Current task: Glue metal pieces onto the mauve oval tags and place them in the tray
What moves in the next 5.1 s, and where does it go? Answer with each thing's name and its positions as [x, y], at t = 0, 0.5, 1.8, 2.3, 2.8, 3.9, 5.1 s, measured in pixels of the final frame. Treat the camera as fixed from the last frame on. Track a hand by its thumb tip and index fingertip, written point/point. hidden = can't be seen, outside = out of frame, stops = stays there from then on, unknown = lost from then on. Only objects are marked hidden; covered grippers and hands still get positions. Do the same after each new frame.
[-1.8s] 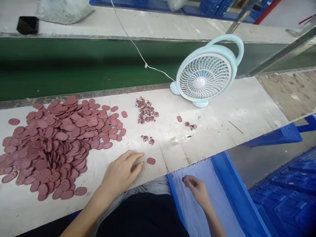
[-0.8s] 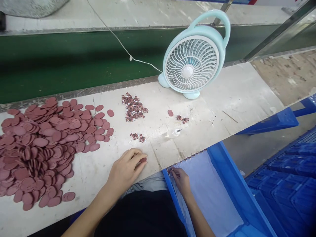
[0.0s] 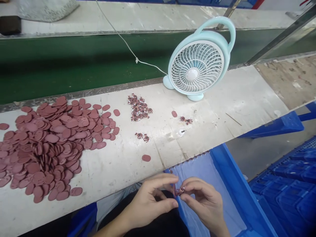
mauve oval tag: [175, 191] [170, 198] [163, 190] [157, 187] [152, 187] [142, 186] [150, 179]
small metal clasp: [181, 190] [173, 198] [165, 187] [164, 181] [159, 186] [156, 186] [154, 175]
left hand: [177, 204]/[180, 183] [170, 203]/[173, 196] [163, 190]/[164, 191] [158, 196]/[162, 179] [152, 198]/[152, 173] [142, 193]/[145, 177] [147, 182]/[148, 190]
right hand: [182, 196]/[185, 192] [174, 204]/[176, 198] [177, 194]/[177, 190] [165, 187]/[160, 178] [160, 194]/[156, 185] [158, 188]/[153, 182] [153, 181]/[152, 178]

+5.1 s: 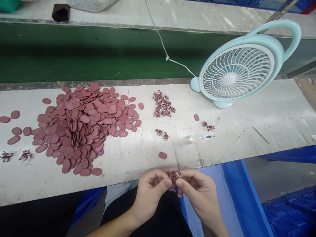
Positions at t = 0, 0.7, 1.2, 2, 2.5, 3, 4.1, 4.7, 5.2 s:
clear plastic glue bottle: [197, 139] [197, 139] [197, 139] [197, 139] [197, 139] [197, 139] [197, 139] [191, 143] [179, 163]
mauve oval tag: [173, 178] [211, 181] [188, 179] [184, 177] [181, 181] [183, 182] hidden hidden hidden
small metal clasp: [178, 175] [218, 182] [192, 181] [187, 180] [183, 183] [186, 184] hidden hidden hidden
mauve oval tag: [162, 155] [162, 155] [162, 155] [162, 155] [162, 155] [162, 155] hidden [156, 165] [151, 168]
left hand: [170, 180]/[170, 188] [155, 165]/[157, 163] [166, 163]/[170, 156] [165, 163]/[169, 158] [165, 162]/[170, 158] [165, 163]/[170, 159] [164, 160]/[168, 159] [150, 170]/[157, 160] [141, 173]/[149, 162]
right hand: [176, 180]/[176, 177] [217, 185]/[215, 180] [188, 177]/[188, 175] [183, 177]/[184, 174] [178, 181]/[179, 180] [181, 180]/[181, 183] [184, 149]/[179, 146] [195, 139]/[185, 137] [175, 163]/[170, 154]

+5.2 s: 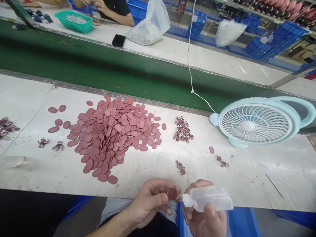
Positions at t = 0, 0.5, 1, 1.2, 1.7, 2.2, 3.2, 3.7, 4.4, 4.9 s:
clear plastic glue bottle: [208, 199] [208, 209] [209, 212] [206, 211] [211, 214] [215, 177] [210, 172] stops
mauve oval tag: [172, 194] [168, 192] [168, 192] [167, 191] [169, 192] [166, 187] [167, 185] [173, 192] [176, 190] [179, 190]
small metal clasp: hidden hidden hidden hidden [181, 170] [181, 170] [185, 191] [175, 190] [176, 188] [178, 187]
left hand: [169, 198]/[173, 187] [165, 194]/[170, 185] [165, 195]/[171, 185] [165, 194]/[170, 184] [165, 194]/[170, 184] [164, 191]/[166, 182] [164, 188]/[165, 181] [168, 198]/[166, 188] [169, 196]/[169, 198] [169, 194]/[171, 197]
right hand: [211, 200]/[197, 186] [197, 203]/[198, 189] [198, 206]/[198, 193] [196, 206]/[198, 192] [199, 208]/[199, 194] [216, 178]/[212, 167] [185, 192]/[182, 184] [174, 196]/[168, 191] [174, 193]/[170, 190] [175, 192]/[171, 187]

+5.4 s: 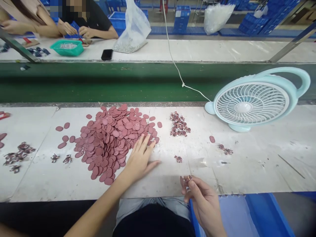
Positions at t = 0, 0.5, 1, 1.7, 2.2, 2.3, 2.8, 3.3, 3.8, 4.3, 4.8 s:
mauve oval tag: [182, 182] [219, 215] [219, 215] hidden hidden hidden hidden outside outside [194, 204] [182, 192]
small metal clasp: [188, 180] [200, 192] [229, 196] outside outside outside outside outside outside [203, 203] [189, 191]
bunch of mauve oval tags: [148, 139] [151, 158] [154, 155] [153, 160] stops
left hand: [159, 162]/[156, 144] [165, 183]/[165, 161] [165, 174]/[166, 155] outside [204, 235]/[207, 230] unknown
right hand: [189, 184]/[184, 182] [201, 193]/[196, 190] [229, 197]/[224, 195] outside/[249, 235] outside outside outside outside outside [202, 203]/[197, 201] [188, 194]/[185, 196]

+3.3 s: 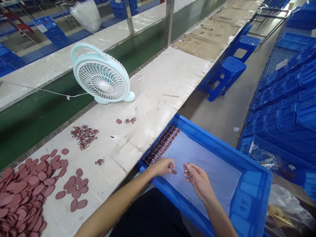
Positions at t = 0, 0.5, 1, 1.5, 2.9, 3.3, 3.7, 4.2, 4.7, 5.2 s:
mauve oval tag: [174, 172] [113, 186] [25, 215] [17, 215] [56, 196] [138, 166] [155, 173] [156, 174] [157, 173] [127, 174]
small metal clasp: [186, 167] [130, 176] [71, 193] [66, 193] [82, 184] [147, 162] [160, 173] [160, 175] [160, 173] hidden
mauve oval tag: [74, 205] [74, 205] [74, 205] [74, 205] [74, 205] [71, 208] [65, 208] [58, 208] [57, 210] [75, 206]
left hand: [177, 170]/[178, 166] [131, 183]/[134, 180] [73, 198]/[84, 188] [67, 201]/[73, 192] [68, 207]/[72, 202] [66, 209]/[69, 204] unknown
right hand: [188, 165]/[184, 167] [130, 178]/[128, 181] [65, 195]/[75, 193] [60, 199]/[68, 199] [82, 184]/[83, 183] [145, 164]/[148, 162] [155, 173]/[157, 174] [155, 176]/[156, 175] [153, 175]/[155, 174] [135, 154]/[130, 166]

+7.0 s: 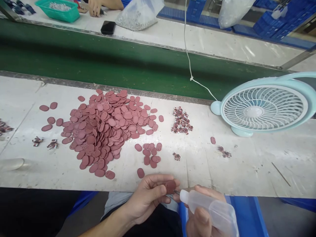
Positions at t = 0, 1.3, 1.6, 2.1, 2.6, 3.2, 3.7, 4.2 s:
mauve oval tag: [170, 186] [159, 179] [159, 183] [166, 189] [167, 184] [168, 188] [206, 205] [191, 209]
small metal clasp: [176, 157] [176, 155] [180, 168] [170, 187] [171, 183] [172, 184] [209, 209] [192, 214]
left hand: [167, 187]/[172, 178] [156, 179]/[161, 172] [157, 184]/[161, 174] [165, 195]/[166, 182] [166, 189]/[163, 193] [166, 189]/[165, 190] [146, 176]/[144, 172] [146, 185]/[145, 177]

